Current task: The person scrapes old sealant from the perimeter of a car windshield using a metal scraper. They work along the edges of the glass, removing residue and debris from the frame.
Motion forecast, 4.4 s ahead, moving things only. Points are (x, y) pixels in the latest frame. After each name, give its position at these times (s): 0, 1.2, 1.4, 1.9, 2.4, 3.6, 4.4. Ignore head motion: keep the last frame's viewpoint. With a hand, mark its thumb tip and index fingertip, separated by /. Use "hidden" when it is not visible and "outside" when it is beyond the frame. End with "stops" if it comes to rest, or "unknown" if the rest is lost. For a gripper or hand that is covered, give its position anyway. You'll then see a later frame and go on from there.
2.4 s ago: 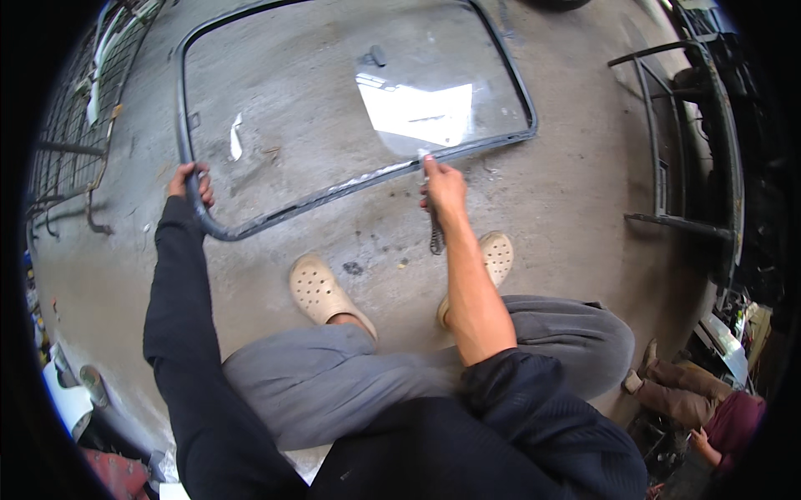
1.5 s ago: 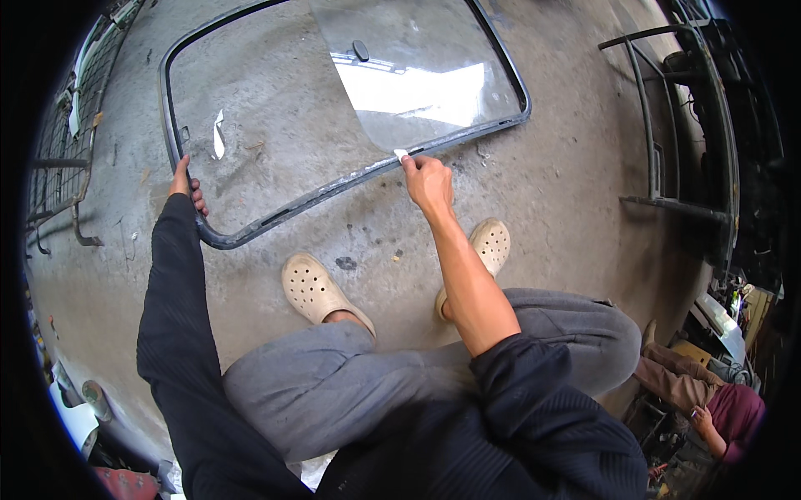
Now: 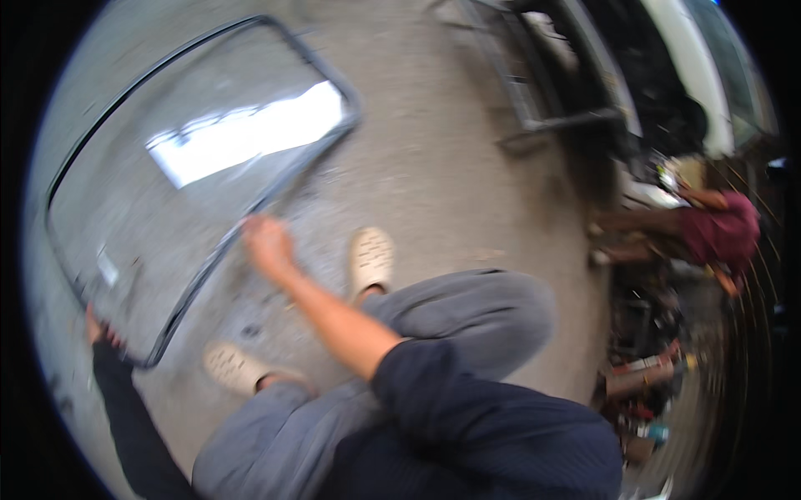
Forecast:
black-framed car window glass: (190, 169) (187, 191) stops
metal scraper: (257, 237) (270, 235) (270, 238) (271, 238) (265, 250) (266, 251) (258, 256)
left hand: (88, 302)/(105, 321) (107, 296)/(113, 321) stops
right hand: (241, 226)/(248, 232) (254, 214)/(265, 223) (251, 219)/(264, 227) (251, 220)/(264, 228) (246, 228)/(260, 235) (248, 232)/(260, 239) (245, 227)/(257, 231)

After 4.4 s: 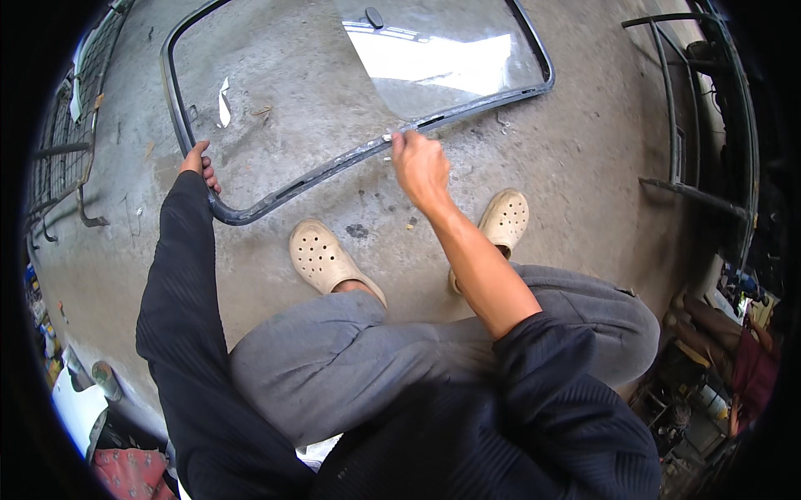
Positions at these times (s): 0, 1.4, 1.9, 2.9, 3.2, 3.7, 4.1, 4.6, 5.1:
metal scraper: (405, 162) (442, 146) (457, 142) (406, 166) (399, 171) (400, 176) (381, 181) (409, 180) (410, 187)
right hand: (407, 129)/(414, 139) (436, 121)/(442, 131) (450, 113)/(453, 126) (399, 139)/(405, 150) (394, 141)/(402, 153) (390, 145)/(398, 157) (383, 147)/(389, 158) (384, 143)/(392, 155) (398, 147)/(403, 159)

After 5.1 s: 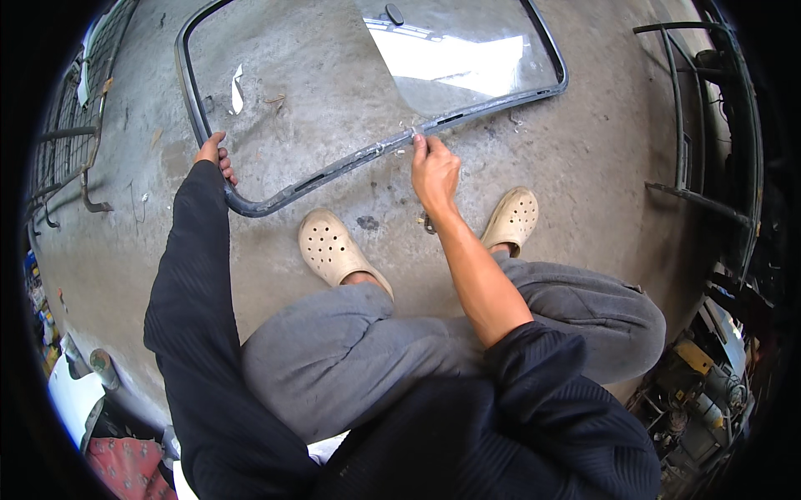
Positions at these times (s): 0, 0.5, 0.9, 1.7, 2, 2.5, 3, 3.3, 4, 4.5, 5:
metal scraper: (423, 180) (410, 185) (406, 184) (392, 193) (392, 191) (405, 192) (393, 191) (377, 205) (372, 208) (359, 215) (385, 202)
right hand: (412, 139)/(417, 151) (395, 146)/(401, 159) (384, 144)/(392, 157) (381, 145)/(390, 157) (379, 153)/(388, 164) (389, 145)/(395, 159) (373, 151)/(381, 165) (364, 159)/(374, 171) (356, 166)/(365, 181) (343, 170)/(356, 182) (364, 162)/(374, 175)

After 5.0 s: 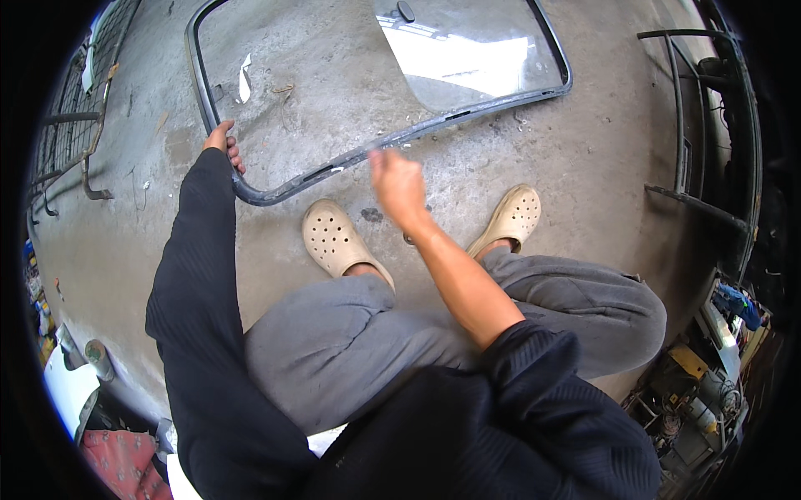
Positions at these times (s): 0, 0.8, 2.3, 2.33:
metal scraper: (392, 194) (428, 175) (396, 188) (395, 193)
right hand: (373, 153)/(382, 167) (404, 136)/(411, 151) (376, 149)/(385, 163) (372, 151)/(382, 165)

